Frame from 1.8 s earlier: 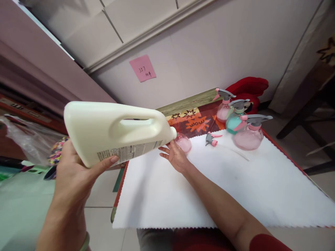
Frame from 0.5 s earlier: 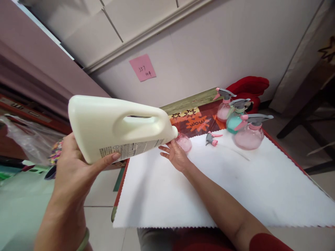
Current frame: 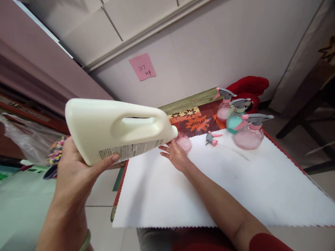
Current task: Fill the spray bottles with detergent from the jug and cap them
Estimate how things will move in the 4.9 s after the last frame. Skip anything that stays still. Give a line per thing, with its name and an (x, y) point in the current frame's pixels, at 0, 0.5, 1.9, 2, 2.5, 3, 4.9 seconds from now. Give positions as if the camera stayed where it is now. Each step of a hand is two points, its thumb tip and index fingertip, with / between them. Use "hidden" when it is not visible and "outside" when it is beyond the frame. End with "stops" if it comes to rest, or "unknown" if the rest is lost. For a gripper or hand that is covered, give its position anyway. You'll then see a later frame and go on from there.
white detergent jug with green spout: (119, 131) (136, 167) (137, 167) (137, 166) (138, 165) (137, 169) (124, 154)
gray and pink spray head: (211, 139) (211, 139) (211, 139) (211, 139) (212, 139) (189, 106) (176, 126)
right hand: (172, 137)/(165, 138) (164, 147)/(164, 138) (146, 172)/(143, 154) (167, 157)/(165, 148) (213, 146)/(213, 141) (184, 121)/(187, 118) (176, 134)/(175, 130)

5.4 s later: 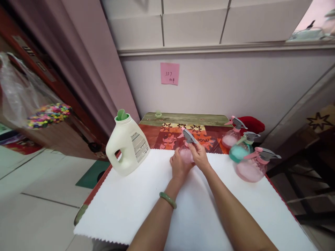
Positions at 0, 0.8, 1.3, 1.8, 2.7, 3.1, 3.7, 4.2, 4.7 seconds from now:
translucent pink bottle: (186, 153) (178, 137) (177, 141) (175, 142) (177, 137) (178, 139) stops
gray and pink spray head: (188, 137) (194, 116) (184, 114) (183, 117) (189, 121) (189, 120) (191, 122) (188, 118) (187, 119)
left hand: (195, 162)/(181, 147) (176, 138)/(175, 133) (164, 137)/(181, 144) (163, 139)/(179, 145) (177, 142)/(169, 135) (183, 149)/(169, 134) (175, 140)/(173, 136) (176, 141)/(177, 138) (172, 139)/(176, 139)
right hand: (189, 144)/(185, 140) (191, 122)/(191, 119) (186, 123)/(184, 122) (184, 124)/(183, 123) (188, 125)/(189, 126) (188, 125)/(189, 127) (188, 126)/(189, 129) (192, 122)/(185, 124) (185, 125)/(184, 128)

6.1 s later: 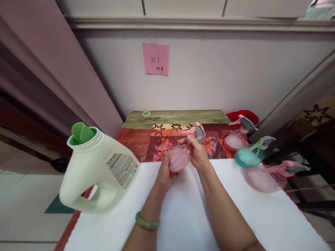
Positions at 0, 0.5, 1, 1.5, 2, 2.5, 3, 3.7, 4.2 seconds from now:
translucent pink bottle: (181, 156) (180, 156) (173, 148) (200, 153) (239, 171) (234, 171) (236, 166) (235, 170) (235, 170)
gray and pink spray head: (198, 132) (200, 132) (187, 125) (204, 128) (241, 155) (237, 152) (239, 147) (235, 149) (235, 149)
left hand: (167, 150)/(178, 153) (174, 153)/(176, 149) (165, 154)/(162, 146) (192, 175)/(181, 156) (183, 213)/(178, 196) (183, 214)/(179, 197) (181, 213)/(177, 196) (182, 214)/(178, 198) (182, 216)/(178, 199)
right hand: (187, 136)/(189, 143) (188, 135)/(188, 140) (169, 144)/(176, 137) (192, 147)/(202, 138) (227, 169)/(240, 159) (226, 181)/(241, 167) (225, 174)/(247, 166) (225, 176)/(248, 167) (225, 177)/(246, 171)

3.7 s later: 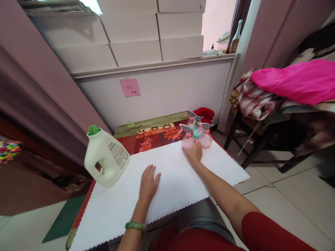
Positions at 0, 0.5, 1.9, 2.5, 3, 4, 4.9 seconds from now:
translucent pink bottle: (188, 142) (188, 142) (185, 144) (179, 153) (174, 150) (173, 149) (183, 144)
gray and pink spray head: (186, 130) (186, 130) (183, 131) (178, 137) (173, 133) (170, 133) (183, 132)
right hand: (184, 147)/(196, 138) (183, 148)/(195, 140) (178, 134)/(179, 129) (171, 142)/(172, 136) (166, 136)/(166, 139) (162, 135)/(166, 137) (178, 145)/(185, 135)

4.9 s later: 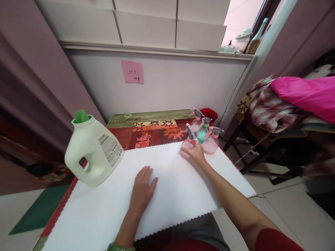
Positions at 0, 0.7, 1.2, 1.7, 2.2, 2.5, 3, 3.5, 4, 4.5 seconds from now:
white detergent jug with green spout: (93, 151) (93, 151) (93, 151) (93, 151) (93, 151) (93, 151) (93, 151) (100, 153) (130, 150) (130, 155)
translucent pink bottle: (188, 147) (193, 141) (193, 145) stops
gray and pink spray head: (191, 133) (195, 127) stops
right hand: (182, 148)/(190, 137) (185, 146)/(198, 141) (178, 166)/(184, 152) (160, 169)/(153, 161) (164, 160)/(168, 146) (170, 157)/(167, 138) (166, 161)/(167, 153) (176, 169)/(177, 170) (176, 169)/(177, 169) (187, 157)/(193, 149)

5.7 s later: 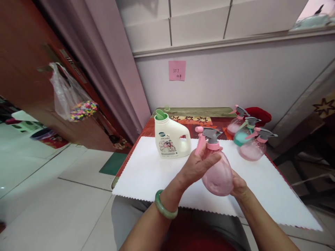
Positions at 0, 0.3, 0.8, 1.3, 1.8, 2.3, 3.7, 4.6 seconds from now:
translucent pink bottle: (217, 173) (213, 169) (209, 170) (208, 174) (203, 167) (204, 156) (184, 111) (183, 106)
gray and pink spray head: (209, 137) (206, 139) (200, 140) (196, 141) (185, 136) (116, 134) (141, 155) (141, 154)
left hand: (221, 153)/(221, 146) (216, 144)/(218, 146) (208, 144)/(211, 147) (203, 144)/(211, 144) (189, 139)/(195, 139) (121, 132)/(133, 130) (141, 155)/(145, 155) (143, 155)/(146, 155)
right hand: (232, 177)/(207, 158) (228, 161)/(198, 165) (220, 164)/(200, 165) (218, 162)/(192, 173) (193, 181)/(213, 160) (197, 166)/(212, 150) (186, 121)/(181, 97) (189, 114)/(177, 93)

